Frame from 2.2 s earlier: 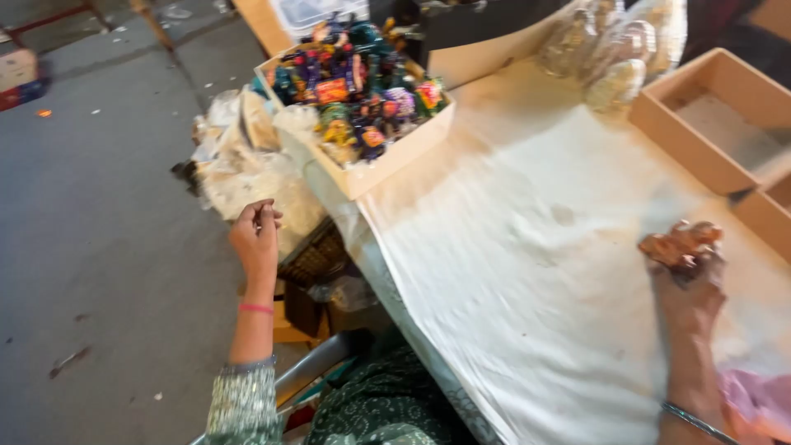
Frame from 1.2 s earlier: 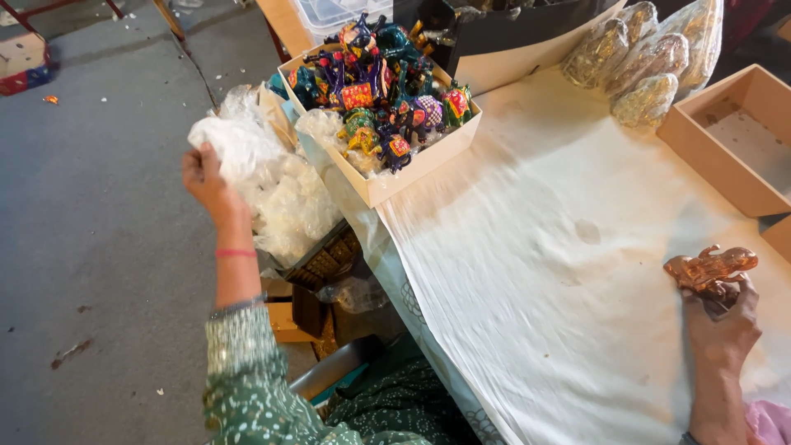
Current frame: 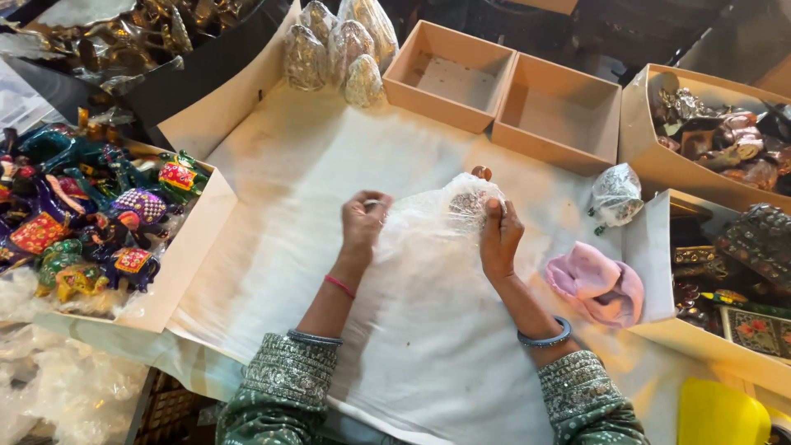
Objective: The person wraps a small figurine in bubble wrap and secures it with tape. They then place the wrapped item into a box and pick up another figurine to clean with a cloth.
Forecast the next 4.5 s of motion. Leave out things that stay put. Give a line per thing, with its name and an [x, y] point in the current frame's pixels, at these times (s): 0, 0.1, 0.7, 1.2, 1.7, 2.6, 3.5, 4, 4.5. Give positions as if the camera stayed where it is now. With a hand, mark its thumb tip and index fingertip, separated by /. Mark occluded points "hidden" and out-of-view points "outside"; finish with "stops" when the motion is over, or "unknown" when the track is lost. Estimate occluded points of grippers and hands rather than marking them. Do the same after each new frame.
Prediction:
whitish plastic wrap piece: [433, 220] [426, 226] [430, 223] [409, 219] [401, 259] hidden hidden hidden hidden
left hand: [390, 198]/[387, 199] [362, 188]/[360, 193] [385, 201]/[391, 196] [354, 207]/[369, 184] [396, 252]/[399, 231] [82, 382]/[79, 384] outside [2, 421]/outside outside
right hand: [495, 200]/[488, 211] [495, 200]/[487, 208] [482, 203]/[479, 217] [470, 211]/[469, 221] [440, 220]/[424, 212] [436, 231]/[437, 225] [435, 233]/[437, 227] stops

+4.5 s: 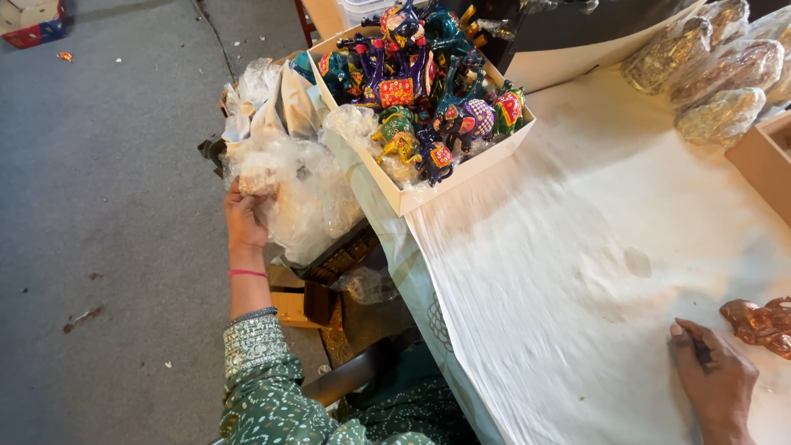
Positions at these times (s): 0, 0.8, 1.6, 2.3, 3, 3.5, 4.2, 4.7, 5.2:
clear bubble wrap sheet: hidden [405, 243] [579, 277] [654, 348] [629, 321] [637, 328] [562, 361] [272, 173] hidden
clump of plastic wrap: [294, 188] [328, 234] [317, 187] hidden hidden hidden hidden hidden hidden
left hand: [261, 196]/[256, 174] [282, 180]/[279, 167] [309, 202]/[300, 187] [606, 305]/[607, 286] [577, 237]/[578, 244] [593, 299]/[575, 235] [491, 299]/[516, 299] [234, 192]/[228, 170] [321, 194]/[317, 187]
right hand: [677, 331]/[683, 326] [440, 221]/[439, 215] [660, 289]/[650, 291] [745, 379]/[728, 371] [724, 367]/[700, 373] [717, 373]/[704, 371] [752, 366]/[723, 351] [728, 359]/[713, 354] [721, 367]/[713, 363]

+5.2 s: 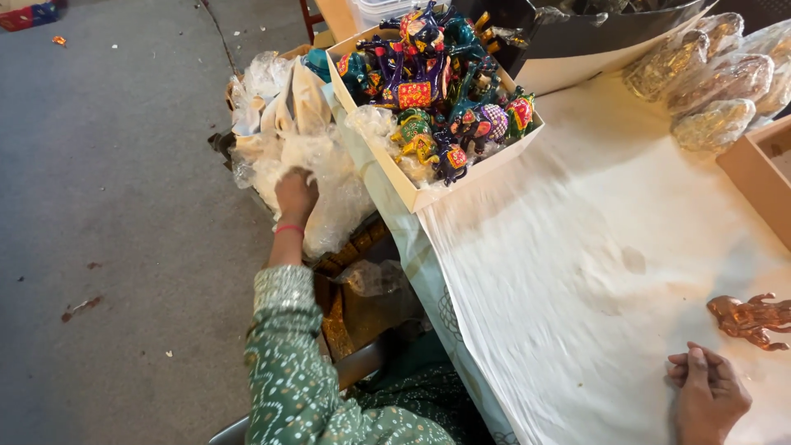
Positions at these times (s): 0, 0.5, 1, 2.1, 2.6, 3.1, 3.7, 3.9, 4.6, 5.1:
small clear bubble wrap piece: hidden hidden hidden [287, 194] [351, 207] [452, 254] [646, 327] [656, 332] [633, 328] [647, 323]
left hand: [316, 179]/[313, 173] [338, 204]/[335, 199] [287, 198]/[277, 193] [277, 202]/[276, 194] [344, 217]/[350, 203] [352, 209]/[349, 204] [348, 220]/[348, 217] [601, 331]/[608, 264] [619, 263]/[609, 262] [625, 238]/[608, 264]
right hand: [695, 354]/[688, 350] [690, 359]/[683, 357] [685, 357]/[679, 356] [657, 349]/[656, 334] [370, 220]/[360, 189] [476, 262]/[485, 240] [685, 350]/[689, 353] [686, 348]/[686, 334] [712, 369]/[716, 355] [703, 374]/[719, 367]

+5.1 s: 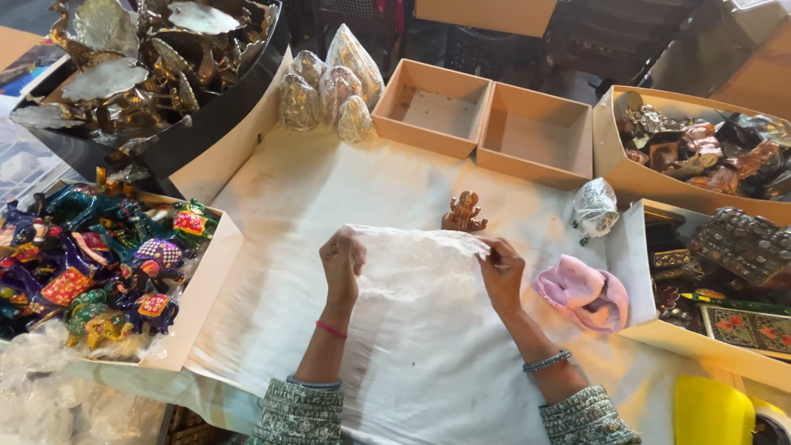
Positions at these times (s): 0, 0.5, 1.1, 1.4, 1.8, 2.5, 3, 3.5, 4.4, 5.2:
small copper figurine: [463, 214] [463, 214] [463, 214] [463, 214] [463, 214] [463, 214] [463, 214] [455, 216] [432, 237] [437, 262]
small clear bubble wrap piece: [414, 260] [455, 268] [427, 266] [428, 270] [471, 219] [454, 223] [460, 221] [457, 231] [432, 237] [437, 260]
left hand: [343, 226]/[354, 249] [393, 238]/[405, 231] [394, 241]/[399, 245] [392, 245]/[383, 215] [434, 223]/[443, 178] [406, 210]/[411, 170] [456, 218]/[458, 172] [447, 229]/[438, 184] [430, 252]/[415, 216] [431, 282]/[422, 241]
right hand: [472, 255]/[474, 242] [476, 245]/[476, 240] [492, 234]/[469, 223] [461, 259]/[471, 222] [484, 222]/[498, 184] [490, 229]/[497, 194] [477, 214]/[488, 183] [471, 221]/[467, 201] [437, 244]/[443, 218] [442, 284]/[452, 249]

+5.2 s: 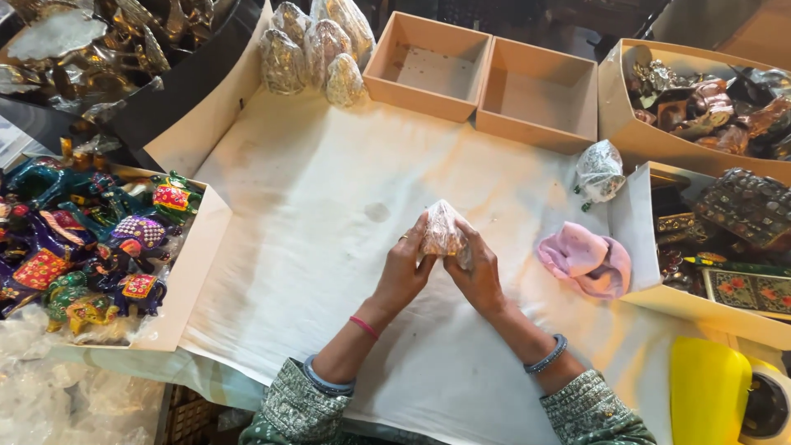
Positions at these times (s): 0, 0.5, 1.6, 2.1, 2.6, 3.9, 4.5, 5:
left hand: [436, 253]/[427, 210] [416, 236]/[413, 213] [431, 250]/[427, 220] [437, 248]/[435, 221] [430, 254]/[426, 219] [416, 241]/[421, 236] [423, 246]/[428, 237] [425, 244]/[433, 238]
right hand: [448, 256]/[459, 219] [448, 251]/[466, 223] [446, 254]/[449, 227] [466, 243]/[462, 228] [445, 254]/[448, 231] [438, 257]/[454, 231] [438, 251]/[456, 212] [437, 251]/[440, 231]

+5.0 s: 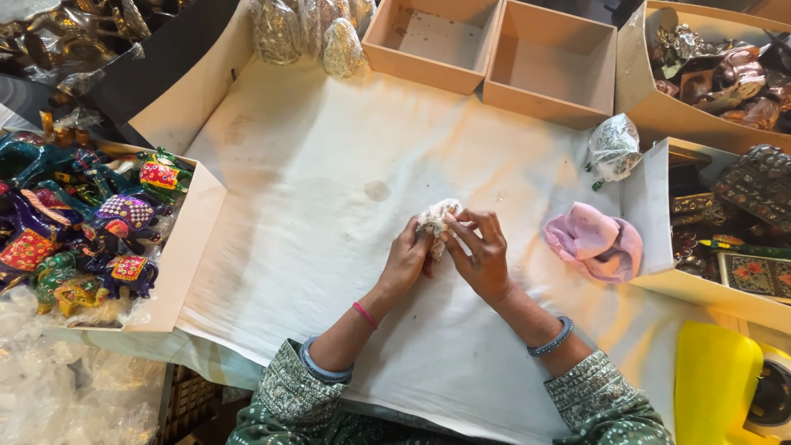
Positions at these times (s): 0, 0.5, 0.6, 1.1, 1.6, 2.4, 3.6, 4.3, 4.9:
left hand: [431, 225]/[440, 219] [421, 217]/[432, 225] [419, 218]/[431, 225] [423, 219]/[433, 230] [422, 219]/[432, 226] [445, 238]/[426, 221] [435, 229]/[437, 196] [425, 223]/[436, 211] [429, 236]/[438, 223]
right hand: [444, 233]/[448, 212] [451, 264]/[435, 209] [452, 260]/[440, 215] [451, 238]/[451, 233] [445, 235]/[447, 225] [463, 225]/[473, 204] [437, 240]/[437, 206] [439, 239]/[438, 230] [446, 234]/[456, 203]

